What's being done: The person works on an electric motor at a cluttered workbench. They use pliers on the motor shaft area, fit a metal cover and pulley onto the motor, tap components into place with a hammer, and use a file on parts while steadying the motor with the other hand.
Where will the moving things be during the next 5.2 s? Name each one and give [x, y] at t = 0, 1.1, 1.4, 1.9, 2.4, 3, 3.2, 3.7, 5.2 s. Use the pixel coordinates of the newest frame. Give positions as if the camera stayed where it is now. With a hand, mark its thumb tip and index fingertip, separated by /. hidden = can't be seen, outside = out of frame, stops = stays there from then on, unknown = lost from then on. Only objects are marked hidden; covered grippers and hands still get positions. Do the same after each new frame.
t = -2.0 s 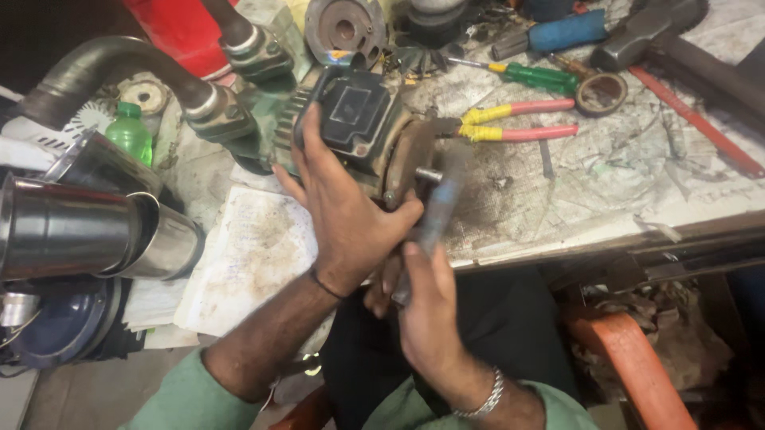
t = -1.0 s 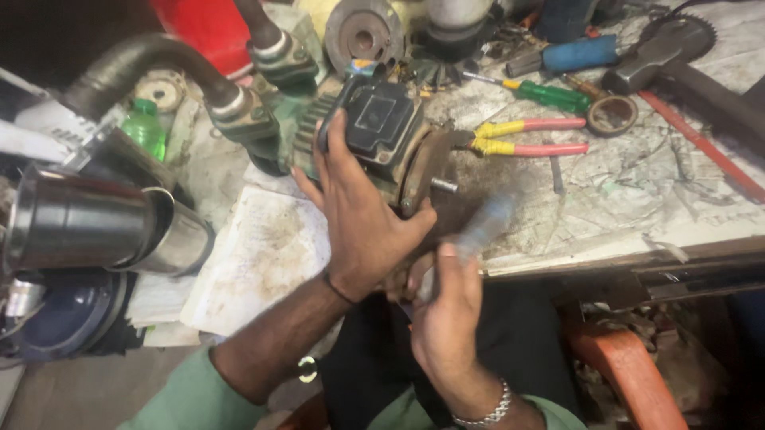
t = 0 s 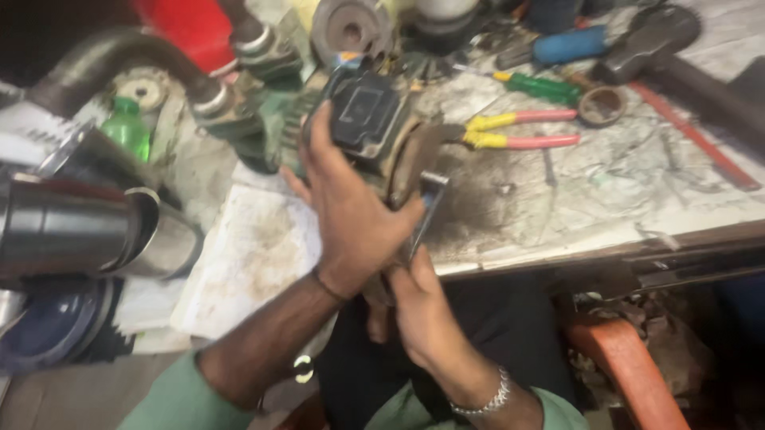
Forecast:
green electric pump motor with pipes: [338, 125] [344, 130] [351, 136] [354, 147] [359, 155] [364, 154] [362, 157] stops
flat metal file with blue label: [422, 217] [511, 189] [610, 100] [580, 90] stops
hammer with wooden handle: [681, 74] [681, 74] [681, 74] [685, 69] [618, 113] [518, 183] [524, 187] [552, 185] [577, 158]
left hand: [422, 194]/[321, 101] [424, 203]/[326, 106] [410, 207]/[338, 84] [420, 154]/[415, 80] [424, 201]/[459, 106] [397, 215]/[451, 136] [394, 210]/[445, 134] [397, 208]/[446, 135] [397, 204]/[444, 129]
right hand: [418, 246]/[405, 241] [494, 249]/[490, 243] [628, 164]/[643, 156] [679, 115]/[715, 112] [611, 175]/[588, 197] [509, 247]/[508, 215] [527, 249]/[514, 234] [548, 245]/[544, 218] [541, 219]/[546, 198]

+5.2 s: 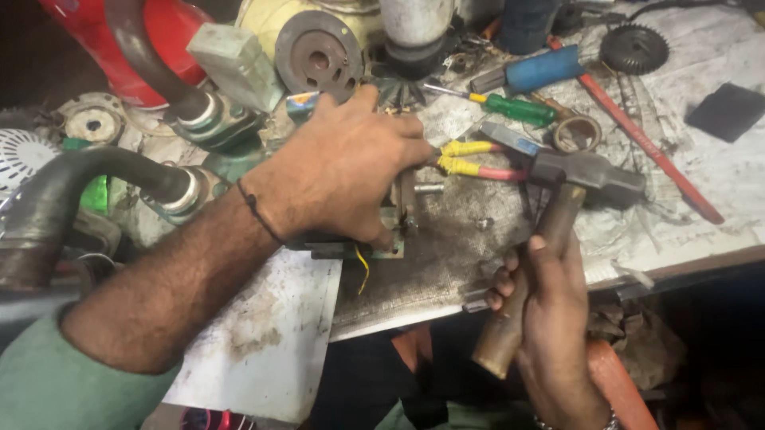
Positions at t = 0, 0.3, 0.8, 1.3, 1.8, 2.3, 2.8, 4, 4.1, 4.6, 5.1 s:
hammer with wooden handle: [555, 227] [476, 239] [463, 218] [463, 247] [614, 213] [573, 205] [589, 146] [593, 190] stops
left hand: [377, 241]/[420, 161] [375, 238]/[421, 158] [378, 240]/[432, 108] [369, 236]/[396, 149] [422, 361]/[411, 336] [459, 383]/[461, 312] [491, 370]/[472, 276] [497, 349]/[488, 275] [492, 341]/[485, 269] [502, 340]/[499, 271] [505, 316]/[509, 270]
right hand: [522, 246]/[526, 220] [474, 259]/[464, 232] [457, 254]/[464, 199] [465, 295]/[482, 240] [587, 262]/[593, 219] [569, 227]/[557, 203] [585, 161]/[566, 147] [505, 282]/[485, 261] [505, 281]/[482, 252] [515, 284]/[495, 252] [502, 262]/[491, 238]

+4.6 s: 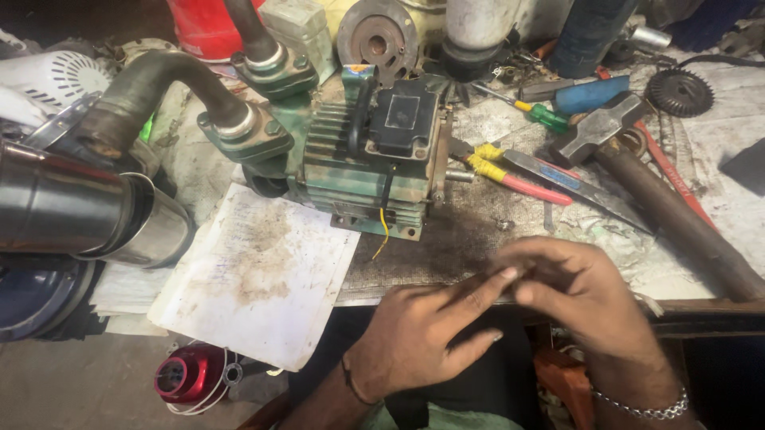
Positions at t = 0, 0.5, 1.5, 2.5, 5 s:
stained white paper notebook: [257, 275] [257, 275] [257, 275] [253, 299] [199, 153]
left hand: [499, 341]/[510, 272] [507, 317]/[520, 274] [315, 301]/[287, 278] [230, 356]/[242, 332] [9, 51]/outside
right hand: [520, 295]/[505, 261] [512, 269]/[506, 243] [584, 213]/[606, 175] [391, 117]/[390, 114] [376, 158]/[381, 75]

